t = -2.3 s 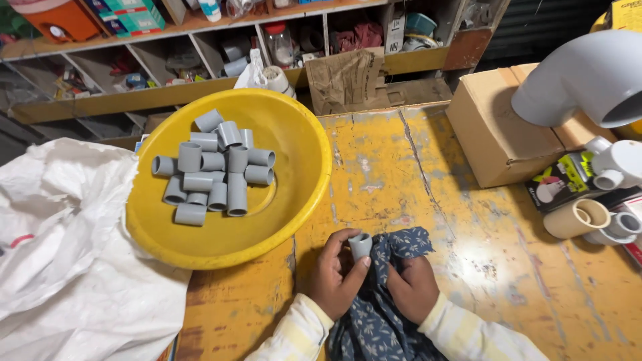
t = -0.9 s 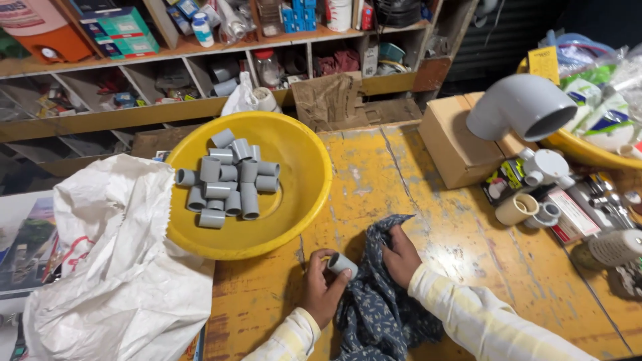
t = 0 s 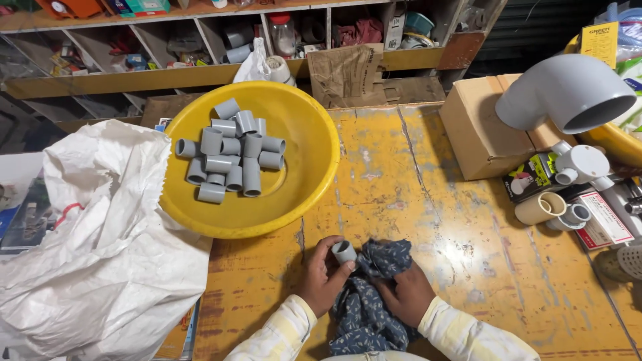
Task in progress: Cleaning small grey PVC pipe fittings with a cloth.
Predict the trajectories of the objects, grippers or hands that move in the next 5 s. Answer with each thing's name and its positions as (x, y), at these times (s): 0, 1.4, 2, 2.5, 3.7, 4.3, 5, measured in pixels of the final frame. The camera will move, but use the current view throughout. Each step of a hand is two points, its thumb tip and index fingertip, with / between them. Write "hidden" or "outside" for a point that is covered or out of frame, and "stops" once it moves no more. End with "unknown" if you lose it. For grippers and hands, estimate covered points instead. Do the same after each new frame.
dark blue floral cloth: (369, 299) (396, 300) (398, 309) (381, 314) (378, 311) (386, 309) (392, 298)
small grey PVC coupling: (344, 254) (347, 256) (350, 260) (371, 276) (377, 279) (371, 277) (361, 256)
left hand: (351, 265)/(345, 242) (350, 262)/(345, 237) (345, 259)/(349, 243) (359, 257)/(365, 255) (372, 266)/(364, 271) (368, 284)/(360, 271) (366, 264)/(359, 246)
right hand: (377, 282)/(377, 265) (420, 272)/(429, 274) (421, 277)/(426, 269) (385, 281)/(388, 271) (383, 278)/(372, 267) (383, 273)/(378, 266) (401, 257)/(394, 255)

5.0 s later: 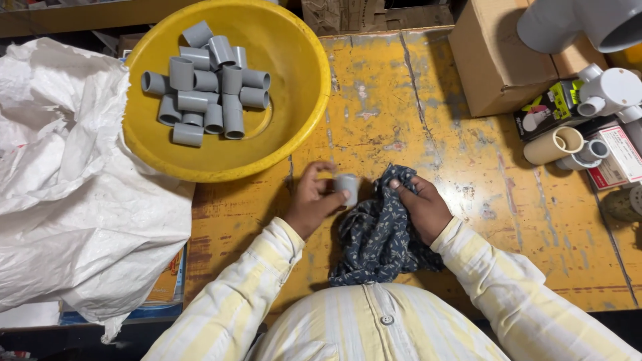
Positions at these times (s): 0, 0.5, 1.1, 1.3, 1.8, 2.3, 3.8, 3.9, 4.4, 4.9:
dark blue floral cloth: (379, 233) (366, 246) (371, 241) (376, 240) (382, 241) (384, 226) (376, 235) stops
small grey PVC coupling: (346, 190) (367, 219) (368, 207) (371, 206) (377, 200) (353, 178) (343, 182) (344, 186) (351, 188) (356, 194)
left hand: (351, 198)/(344, 180) (367, 195)/(356, 214) (363, 205)/(364, 198) (361, 199)/(366, 199) (370, 207)/(365, 190) (340, 175)/(343, 182) (340, 182)/(345, 166) (342, 184)/(344, 172) (349, 197)/(341, 179) (359, 206)/(363, 182)
right hand: (389, 190)/(383, 190) (375, 214)/(364, 195) (378, 204)/(373, 194) (381, 207)/(374, 197) (383, 200)/(374, 194) (396, 178)/(390, 173) (381, 200)/(384, 196) (380, 201)/(383, 191) (384, 194)/(383, 179) (387, 190)/(381, 185)

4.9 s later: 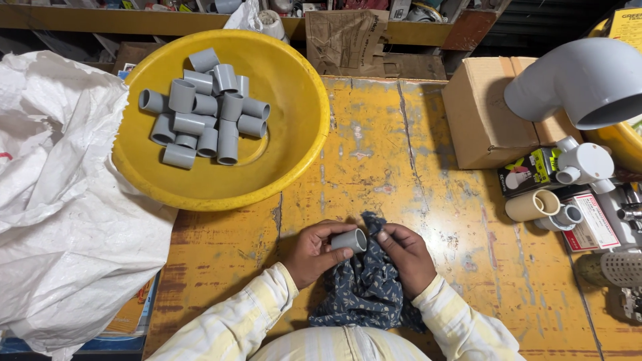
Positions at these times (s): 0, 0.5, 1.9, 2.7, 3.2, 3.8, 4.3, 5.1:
dark blue floral cloth: (367, 286) (364, 295) (363, 299) (373, 294) (369, 290) (373, 290) (370, 288) (361, 280)
small grey PVC coupling: (348, 242) (353, 255) (349, 252) (346, 239) (344, 239) (353, 245) (343, 228) (350, 192)
left hand: (350, 255)/(356, 230) (355, 264)/(360, 246) (347, 237)/(338, 243) (345, 250)/(336, 233) (348, 261)/(350, 228) (345, 255)/(356, 232) (340, 241)/(341, 216) (353, 207)/(348, 180)
right hand: (378, 240)/(373, 234) (366, 254)/(368, 254) (362, 252)/(355, 242) (376, 245)/(371, 256) (386, 241)/(376, 244) (387, 240)/(377, 243) (383, 238)/(372, 237) (370, 228)/(377, 229)

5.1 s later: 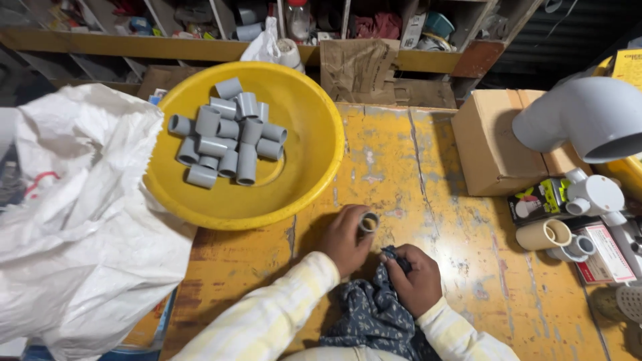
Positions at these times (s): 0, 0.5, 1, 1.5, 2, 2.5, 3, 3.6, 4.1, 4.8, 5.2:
dark blue floral cloth: (377, 313) (377, 304) (387, 309) (391, 314) (378, 326) (376, 328) (388, 322) (393, 320) (363, 322) (381, 310) (369, 312)
small grey PVC coupling: (367, 224) (383, 227) stops
small grey PVC coupling: (246, 171) (246, 171) (258, 158) (364, 259) (368, 275) (371, 284) (355, 255) (369, 261) (358, 260) (362, 260) (355, 264)
left hand: (370, 239)/(365, 213) (318, 179)/(308, 172) (279, 191)/(272, 169) (367, 275)/(368, 249) (364, 262)/(360, 264) (370, 271)/(364, 275) (358, 263)/(349, 238) (367, 265)/(369, 249) (361, 261)/(366, 248) (355, 261)/(364, 247) (348, 258)/(360, 252)
right hand: (386, 260)/(393, 261) (393, 261)/(396, 260) (396, 261)/(402, 261) (414, 251)/(407, 250) (389, 274)/(375, 260) (390, 282)/(376, 270) (411, 265)/(402, 255) (410, 264)/(408, 250) (383, 303)/(381, 264) (394, 283)/(394, 260) (384, 305)/(375, 264)

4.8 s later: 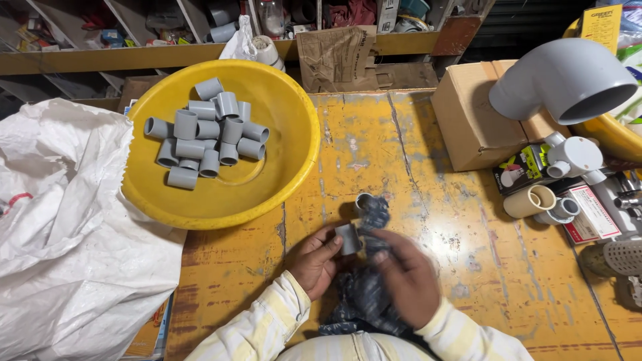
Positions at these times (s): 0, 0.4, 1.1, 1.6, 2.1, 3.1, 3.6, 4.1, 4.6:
dark blue floral cloth: (367, 286) (356, 289) (377, 284) (366, 289) (367, 300) (387, 291) (388, 288) (387, 291) (383, 293)
small grey PVC coupling: (347, 240) (341, 244) (341, 242) (348, 243) (359, 248) (359, 249) (359, 251) (357, 249) (336, 233)
left hand: (340, 241)/(348, 226) (332, 239)/(345, 232) (325, 233)/(340, 230) (337, 238)/(350, 238) (359, 255)/(357, 242) (363, 265)/(363, 237) (362, 264)/(361, 240) (362, 263)/(357, 239) (321, 225)/(339, 221)
right hand: (378, 258)/(377, 235) (371, 281)/(358, 241) (395, 255)/(391, 247) (380, 262)/(381, 251) (368, 260)/(367, 261) (413, 239)/(398, 237) (409, 240)/(399, 236) (405, 245)/(399, 237) (401, 248)/(394, 240)

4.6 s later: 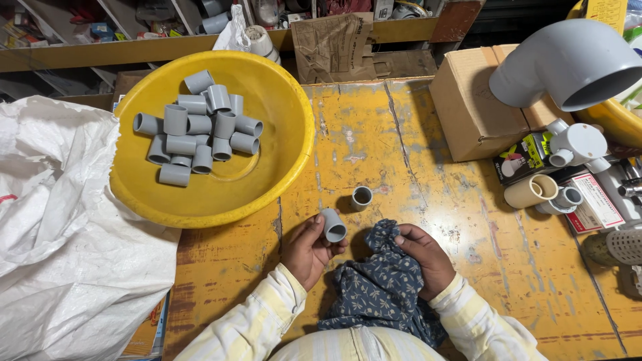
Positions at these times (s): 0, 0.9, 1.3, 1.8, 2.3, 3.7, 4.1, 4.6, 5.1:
dark blue floral cloth: (381, 286) (368, 302) (376, 296) (359, 258) (363, 261) (382, 295) (363, 301) (372, 293) (379, 286)
small grey PVC coupling: (332, 226) (362, 257) (357, 249) (363, 250) (338, 221) (377, 249) (371, 265) (380, 253) (348, 241)
left hand: (317, 218)/(335, 214) (357, 248)/(349, 247) (352, 259)/(340, 239) (368, 269)/(364, 252) (343, 232)/(346, 214) (379, 256)/(372, 247) (369, 248)/(362, 259) (372, 252)/(372, 251) (330, 227)/(350, 231)
right hand: (399, 239)/(392, 232) (375, 258)/(372, 255) (376, 252)/(371, 255) (362, 245)/(361, 210) (375, 271)/(368, 248) (384, 276)/(369, 259) (365, 288)/(356, 278) (369, 275)/(369, 262) (397, 259)/(397, 252)

